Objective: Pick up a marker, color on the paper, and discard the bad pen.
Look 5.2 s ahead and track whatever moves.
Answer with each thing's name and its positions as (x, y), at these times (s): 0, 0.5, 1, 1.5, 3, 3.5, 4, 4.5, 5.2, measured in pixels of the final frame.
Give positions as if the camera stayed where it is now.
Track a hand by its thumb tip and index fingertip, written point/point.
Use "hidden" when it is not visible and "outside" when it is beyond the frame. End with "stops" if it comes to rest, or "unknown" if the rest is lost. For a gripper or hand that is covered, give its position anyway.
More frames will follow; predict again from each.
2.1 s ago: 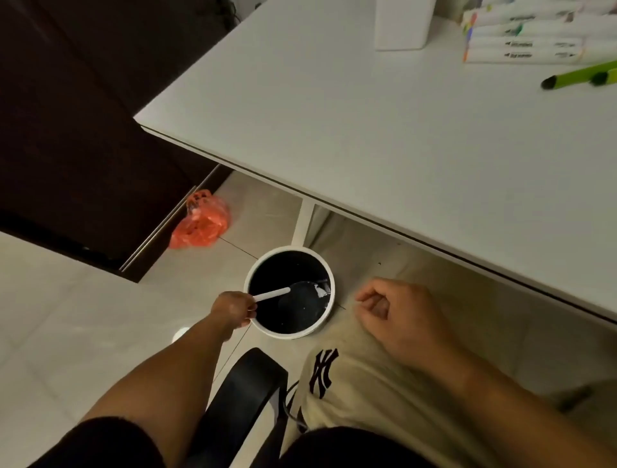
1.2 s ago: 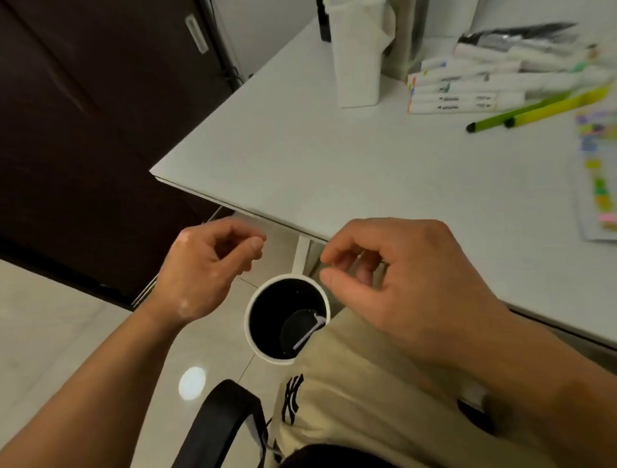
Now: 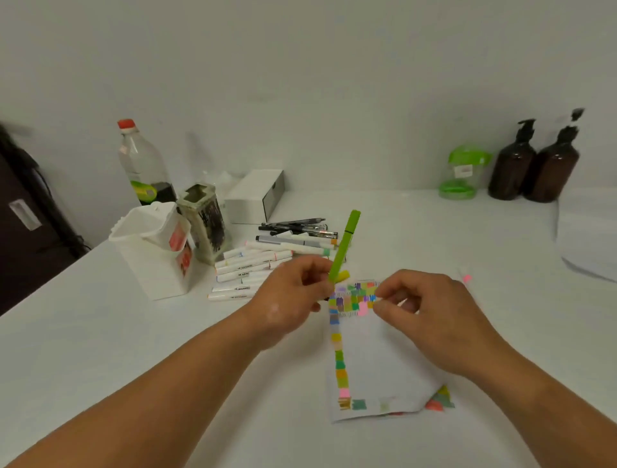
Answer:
green marker: (343, 249) (353, 280) (380, 290) (419, 286) (411, 297) (415, 291) (432, 278) (420, 279) (398, 286)
left hand: (330, 286)/(338, 275) (357, 287)/(350, 267) (367, 287)/(374, 289) (376, 337)/(362, 294) (375, 338)/(361, 294) (375, 338)/(361, 295) (345, 285)/(351, 274) (349, 288)/(353, 289) (363, 295)/(369, 300)
right hand: (372, 305)/(377, 304) (381, 294)/(380, 279) (389, 291)/(389, 281) (399, 286)/(388, 288) (383, 305)/(382, 306) (388, 297)/(386, 300) (410, 279)/(407, 278) (405, 281)/(399, 280) (388, 285)/(384, 285)

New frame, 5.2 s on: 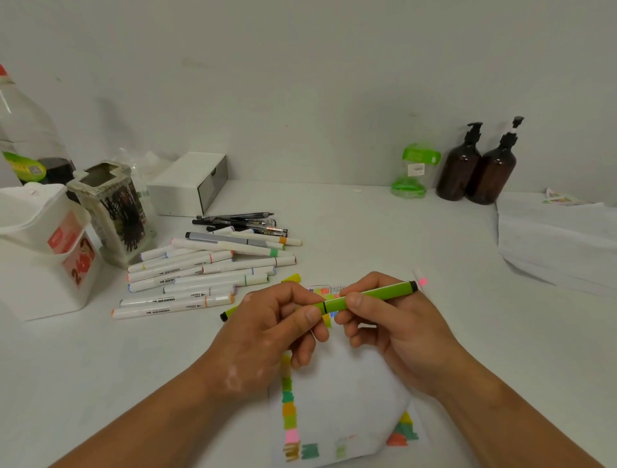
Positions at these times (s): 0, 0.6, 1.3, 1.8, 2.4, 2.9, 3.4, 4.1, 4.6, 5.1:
green marker: (359, 299) (340, 316) (459, 296) (460, 299) stops
yellow marker: (262, 296) (262, 296) (260, 294) (272, 269) (304, 293) (337, 309) (393, 292) (368, 306) (370, 306) (374, 306)
left hand: (316, 309)/(324, 315) (310, 307)/(320, 300) (256, 299)/(257, 281) (263, 277)/(265, 275) (303, 305)/(295, 284) (324, 316)/(320, 325) (343, 350)/(325, 297) (338, 356)/(316, 299) stops
right hand: (348, 298)/(342, 298) (349, 321)/(347, 314) (450, 293)/(455, 299) (389, 284)/(392, 291) (338, 315)/(338, 301) (345, 312)/(346, 307) (368, 292)/(371, 297) (343, 317)/(337, 313) (345, 316)/(341, 315) (348, 317)/(344, 317)

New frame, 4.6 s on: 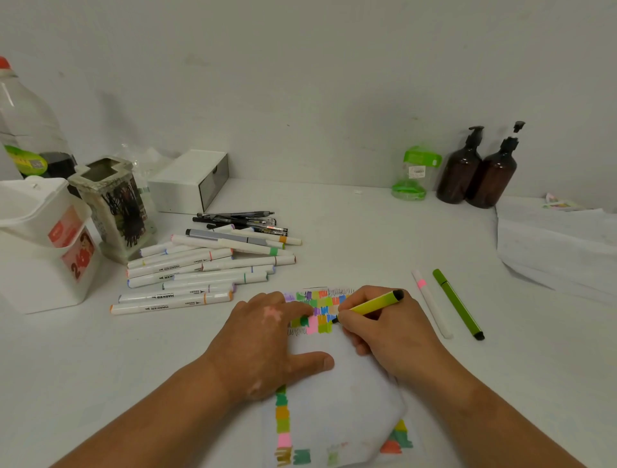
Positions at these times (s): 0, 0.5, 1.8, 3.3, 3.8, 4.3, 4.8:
yellow marker: (369, 306) (373, 306) (364, 295) (477, 298) (475, 301) stops
white marker with orange tip: (172, 303) (172, 303) (172, 303) (172, 303) (172, 303) (204, 300) (253, 311)
left hand: (336, 357)/(315, 299) (337, 357)/(316, 298) (311, 307)/(323, 295) (300, 305)/(310, 294) (231, 278)/(239, 274) (235, 294)/(235, 294) (242, 260)/(258, 248)
right hand: (344, 316)/(340, 315) (347, 316)/(343, 316) (362, 297)/(356, 294) (474, 291)/(479, 307) (419, 276)/(419, 284) (357, 317)/(358, 323) (322, 323)/(320, 313)

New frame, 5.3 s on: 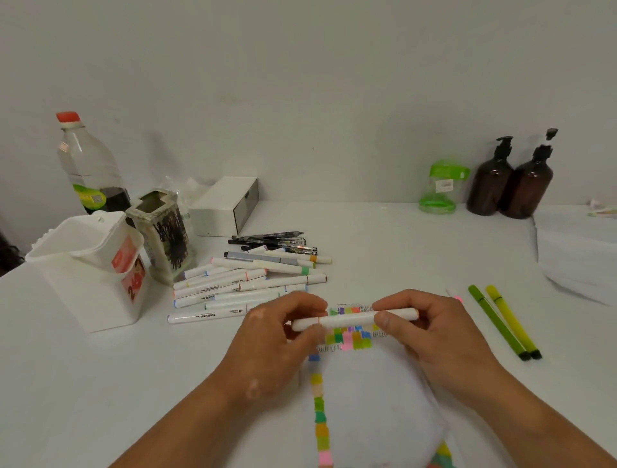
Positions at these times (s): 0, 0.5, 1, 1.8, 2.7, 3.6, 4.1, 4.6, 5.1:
white marker with orange tip: (355, 318) (386, 327) (435, 310) (404, 327) (407, 323) (429, 307) (404, 317) (397, 319) (386, 362)
left hand: (318, 327)/(328, 311) (356, 335)/(365, 332) (352, 372)/(335, 325) (367, 383)/(346, 323) (367, 384)/(347, 322) (317, 315)/(328, 298) (339, 334)/(354, 319) (338, 332)/(352, 320) (329, 337)/(335, 313)
right hand: (375, 316)/(373, 310) (366, 339)/(362, 327) (398, 316)/(386, 319) (364, 344)/(364, 339) (368, 341)/(367, 340) (386, 310)/(388, 308) (382, 319)/(384, 320) (371, 323)/(367, 320) (372, 359)/(366, 342)

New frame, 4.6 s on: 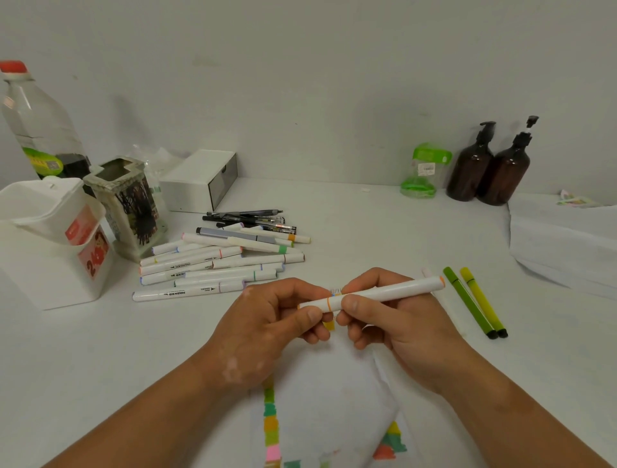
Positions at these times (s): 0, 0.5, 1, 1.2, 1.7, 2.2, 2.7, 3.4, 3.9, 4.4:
white marker with orange tip: (372, 295) (359, 339) (412, 315) (420, 313) (417, 295) (413, 276) stops
white marker with purple tip: (189, 290) (189, 290) (208, 289) (191, 297) (233, 299) (319, 290) (337, 300) (354, 308) (389, 298) (384, 305)
left hand: (313, 310)/(328, 298) (304, 315)/(310, 291) (223, 289)/(224, 272) (226, 289)/(229, 275) (242, 256)/(249, 254) (286, 281)/(282, 282) (312, 303)/(327, 296) (334, 314)/(340, 309) (347, 365)/(327, 299) (341, 370)/(327, 305)
right hand: (347, 301)/(343, 297) (346, 336)/(341, 320) (401, 303)/(411, 293) (408, 303)/(418, 293) (381, 292)/(390, 290) (345, 308)/(344, 301) (348, 314)/(344, 297) (349, 306)/(346, 310) (356, 308)/(358, 312) (342, 320)/(344, 318)

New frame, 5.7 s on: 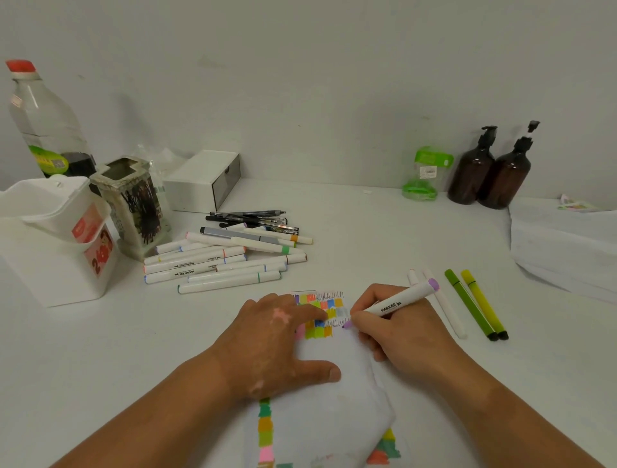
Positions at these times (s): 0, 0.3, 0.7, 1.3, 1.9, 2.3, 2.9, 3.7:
white marker with purple tip: (392, 303) (396, 300) (430, 283) (410, 282) (380, 297) (370, 295) (133, 385) outside
left hand: (344, 370)/(327, 305) (344, 370)/(327, 305) (296, 305)/(307, 297) (319, 313)/(324, 300) (329, 321)/(341, 305) (323, 313)/(330, 303) (54, 460)/(69, 423) outside
right hand: (351, 321)/(355, 322) (357, 320)/(361, 324) (377, 290)/(387, 294) (382, 285)/(381, 289) (358, 300)/(354, 300) (343, 298)/(341, 296) outside outside

